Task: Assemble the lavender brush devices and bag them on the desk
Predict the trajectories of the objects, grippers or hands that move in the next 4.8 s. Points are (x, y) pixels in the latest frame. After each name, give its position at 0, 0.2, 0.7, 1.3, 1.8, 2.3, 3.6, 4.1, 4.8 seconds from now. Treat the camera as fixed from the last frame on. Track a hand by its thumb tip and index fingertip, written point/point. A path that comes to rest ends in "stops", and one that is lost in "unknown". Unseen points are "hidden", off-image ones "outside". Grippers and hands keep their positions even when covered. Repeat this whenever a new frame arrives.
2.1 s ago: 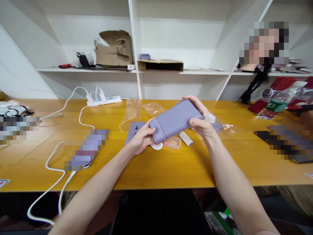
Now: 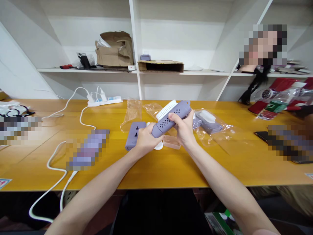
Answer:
lavender brush body with white bristles: (174, 116) (174, 116) (155, 107) (156, 110) (157, 111) (157, 111) (160, 110) (171, 117) (175, 119)
left hand: (164, 134)/(160, 130) (164, 134)/(159, 127) (162, 130)/(158, 124) (156, 123)/(160, 122) (161, 132)/(157, 125) (157, 131)/(154, 122) (157, 132)/(150, 119) (159, 133)/(155, 123) (162, 134)/(159, 122)
right hand: (170, 113)/(183, 110) (167, 114)/(183, 105) (166, 118)/(170, 105) (160, 132)/(158, 118) (161, 133)/(156, 121) (158, 127)/(155, 122) (165, 116)/(173, 106) (162, 118)/(185, 101) (168, 117)/(183, 100)

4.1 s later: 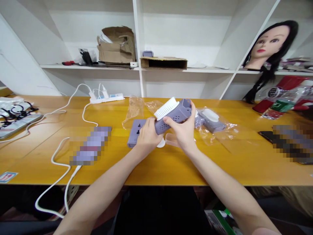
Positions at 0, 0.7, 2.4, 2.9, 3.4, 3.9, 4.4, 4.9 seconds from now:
lavender brush body with white bristles: (175, 115) (178, 116) (176, 117) (164, 107) (157, 106) (170, 110) (163, 107) (176, 111)
lavender end cap: (159, 128) (161, 130) hidden (154, 127) (157, 127) (155, 126) (150, 121) (162, 129)
right hand: (165, 116)/(190, 98) (171, 114)/(187, 98) (164, 123)/(168, 114) (166, 117)/(173, 103) (166, 120)/(165, 120) (169, 114)/(181, 100) (176, 109)/(181, 100) (184, 105)/(172, 107)

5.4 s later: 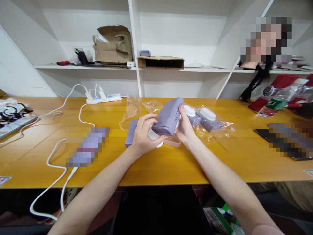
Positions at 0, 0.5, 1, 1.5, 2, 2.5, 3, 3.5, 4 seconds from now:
lavender brush body with white bristles: (170, 115) (173, 112) (181, 107) (173, 114) (175, 112) (168, 121) (162, 129) (161, 126) (161, 107)
lavender end cap: (162, 129) (162, 127) (165, 122) (159, 133) (159, 131) (153, 127) (146, 129) (148, 127) (145, 121)
left hand: (164, 134)/(158, 123) (160, 131)/(158, 123) (154, 127)/(155, 119) (156, 132)/(161, 124) (159, 128)/(162, 123) (157, 125)/(154, 120) (147, 117)/(149, 124) (149, 118)/(150, 121) (146, 115)/(147, 112)
right hand: (180, 104)/(169, 109) (177, 106)/(172, 110) (188, 105)/(182, 104) (177, 118)/(175, 107) (181, 114)/(175, 105) (165, 131)/(166, 100) (159, 133)/(159, 118) (162, 130)/(159, 115) (166, 115)/(171, 107)

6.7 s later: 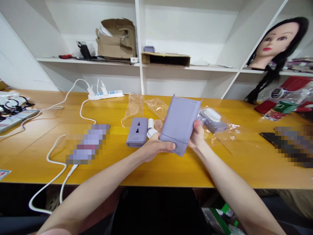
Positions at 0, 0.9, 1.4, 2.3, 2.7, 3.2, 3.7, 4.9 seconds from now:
lavender brush body with white bristles: (181, 120) (183, 118) (183, 118) (182, 120) (180, 123) (181, 122) (183, 119) (196, 107)
lavender end cap: (173, 145) (168, 139) (167, 137) (175, 143) (175, 147) (177, 148) (177, 142) (170, 136)
left hand: (177, 145)/(177, 137) (166, 140)/(166, 133) (165, 140)/(163, 135) (176, 144)/(175, 134) (178, 151)/(177, 141) (181, 151)/(179, 136) (180, 147)/(178, 131) (181, 146)/(169, 129)
right hand: (198, 119)/(173, 115) (194, 121)/(180, 112) (194, 122)/(179, 113) (199, 118)/(180, 113) (195, 121)/(171, 118) (198, 117)/(172, 116) (196, 115)/(182, 113) (199, 103)/(197, 102)

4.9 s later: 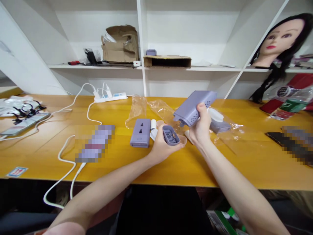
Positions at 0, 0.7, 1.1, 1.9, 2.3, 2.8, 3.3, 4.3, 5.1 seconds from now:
lavender brush body with white bristles: (196, 107) (216, 104) (206, 107) (187, 118) (181, 115) (174, 119) (174, 120) (158, 120) (162, 116)
lavender end cap: (171, 135) (160, 130) (154, 132) (170, 155) (172, 158) (172, 156) stops
left hand: (182, 145)/(170, 129) (166, 135)/(163, 125) (159, 144)/(163, 131) (180, 164)/(182, 144) (182, 173)/(185, 151) (180, 171)/(183, 151) (179, 155)/(183, 144) (145, 112)/(154, 114) (166, 131)/(145, 112)
right hand: (199, 103)/(197, 102) (222, 100)/(220, 100) (209, 101)/(207, 102) (182, 125)/(190, 113) (178, 123)/(182, 105) (170, 123)/(172, 112) (174, 126)/(176, 112) (174, 110)/(166, 110) (171, 116)/(166, 116)

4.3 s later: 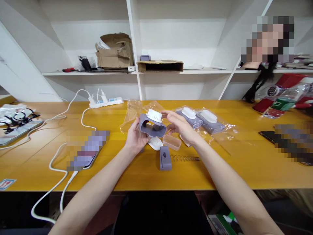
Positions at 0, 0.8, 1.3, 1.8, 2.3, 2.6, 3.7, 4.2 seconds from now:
lavender brush body with white bristles: (152, 124) (155, 120) (156, 126) (155, 129) (157, 132) (157, 132) (166, 132) (158, 132)
left hand: (139, 117)/(147, 118) (159, 134)/(137, 117) (153, 126)/(150, 115) (151, 129)/(152, 116) (152, 129)/(154, 118) (152, 128)/(155, 118) (164, 145)/(157, 119) (156, 133)/(156, 121)
right hand: (165, 114)/(159, 113) (164, 119)/(160, 119) (163, 127)/(161, 111) (162, 142)/(156, 116) (164, 145)/(155, 118) (163, 146)/(155, 119) (172, 138)/(161, 119) (169, 143)/(157, 119)

